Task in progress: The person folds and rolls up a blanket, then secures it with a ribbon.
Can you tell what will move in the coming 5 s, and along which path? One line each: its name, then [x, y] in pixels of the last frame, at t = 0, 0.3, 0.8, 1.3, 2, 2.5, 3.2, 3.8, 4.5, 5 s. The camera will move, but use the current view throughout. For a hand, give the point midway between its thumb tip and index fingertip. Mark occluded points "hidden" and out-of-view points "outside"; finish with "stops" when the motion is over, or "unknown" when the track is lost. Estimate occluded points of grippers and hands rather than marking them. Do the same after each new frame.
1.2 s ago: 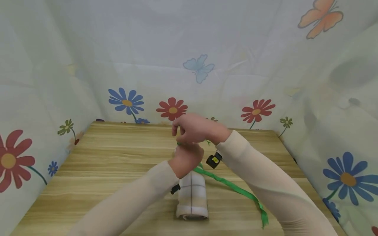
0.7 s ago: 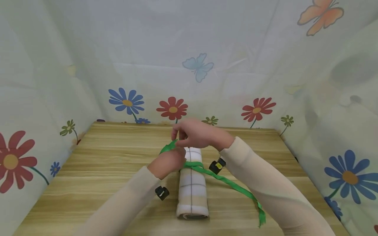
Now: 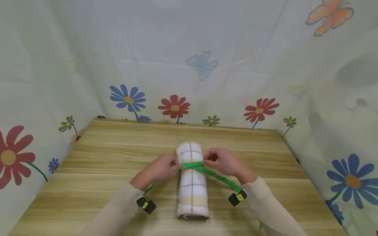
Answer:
left hand: [174, 166] [172, 168] [165, 174] [161, 178] [159, 176] [159, 175] [160, 175] [162, 173] [163, 170] [166, 166]
right hand: [199, 162] [203, 170] [206, 173] [207, 173] [208, 171] [209, 170] [208, 170] [209, 169] [209, 170] [204, 177]

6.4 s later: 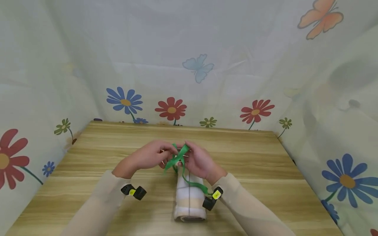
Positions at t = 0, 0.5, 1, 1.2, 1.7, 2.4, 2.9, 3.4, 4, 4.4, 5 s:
green ribbon: [180, 159] [184, 165] [184, 171] [174, 171] [175, 171] [175, 173] [175, 171] [175, 172] [166, 171] [155, 164] [172, 173]
left hand: [172, 153] [174, 157] [152, 145] [143, 144] [120, 146] [98, 149] [89, 148] [90, 138] [99, 121] [111, 112] [128, 110]
right hand: [177, 143] [180, 151] [206, 150] [215, 155] [237, 164] [249, 171] [262, 175] [252, 150] [197, 131] [153, 156] [138, 195]

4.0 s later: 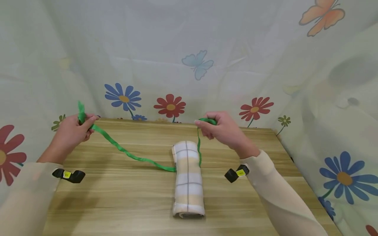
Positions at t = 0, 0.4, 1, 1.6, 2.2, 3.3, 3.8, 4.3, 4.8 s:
green ribbon: [165, 168] [155, 161] [171, 170] [171, 171] [171, 171] [178, 167] [189, 158] [193, 166] [189, 166]
left hand: [97, 118] [109, 109] [127, 107] [131, 111] [151, 115] [175, 149] [185, 152] [192, 158] [181, 161]
right hand: [196, 128] [153, 153] [137, 192] [139, 196] [146, 131] [194, 123] [225, 144] [241, 171] [243, 186]

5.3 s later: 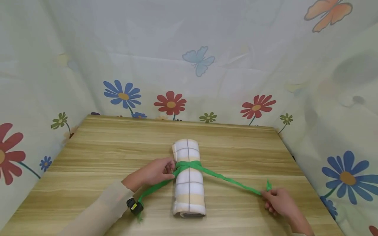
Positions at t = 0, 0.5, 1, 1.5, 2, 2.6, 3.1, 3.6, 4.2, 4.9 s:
left hand: [171, 172] [166, 168] [180, 159] [183, 162] [184, 165] [185, 165] [186, 163] [187, 162] stops
right hand: [256, 194] [254, 191] [203, 161] [190, 162] [191, 165] [192, 164] [192, 165] [192, 163] [189, 158] [192, 161]

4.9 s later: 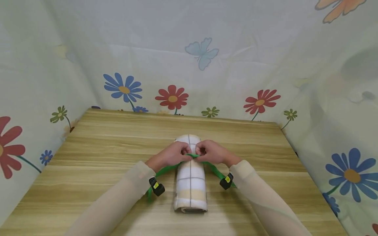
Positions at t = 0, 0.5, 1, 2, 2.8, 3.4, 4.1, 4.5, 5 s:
left hand: [188, 156] [187, 156] [185, 155] [170, 168] [168, 171] [164, 166] [163, 165] stops
right hand: [194, 157] [191, 156] [192, 154] [194, 148] [195, 150] [194, 150] [195, 149] [195, 147] [204, 133]

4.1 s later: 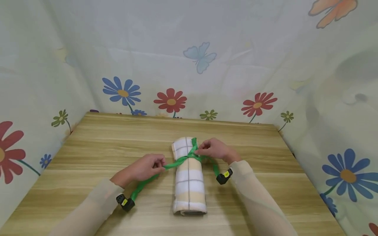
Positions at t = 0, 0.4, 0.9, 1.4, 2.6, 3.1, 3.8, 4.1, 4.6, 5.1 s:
green ribbon: [189, 155] [189, 156] [189, 156] [189, 156] [189, 156] [188, 157] [188, 163] [188, 163] [187, 159] [188, 158]
left hand: [162, 168] [161, 168] [160, 169] [160, 170] [162, 170] [172, 162] [165, 167] [161, 166] [158, 159] [160, 159]
right hand: [194, 151] [194, 149] [203, 136] [205, 137] [220, 158] [195, 155] [207, 166] [210, 165] [213, 161] [212, 161]

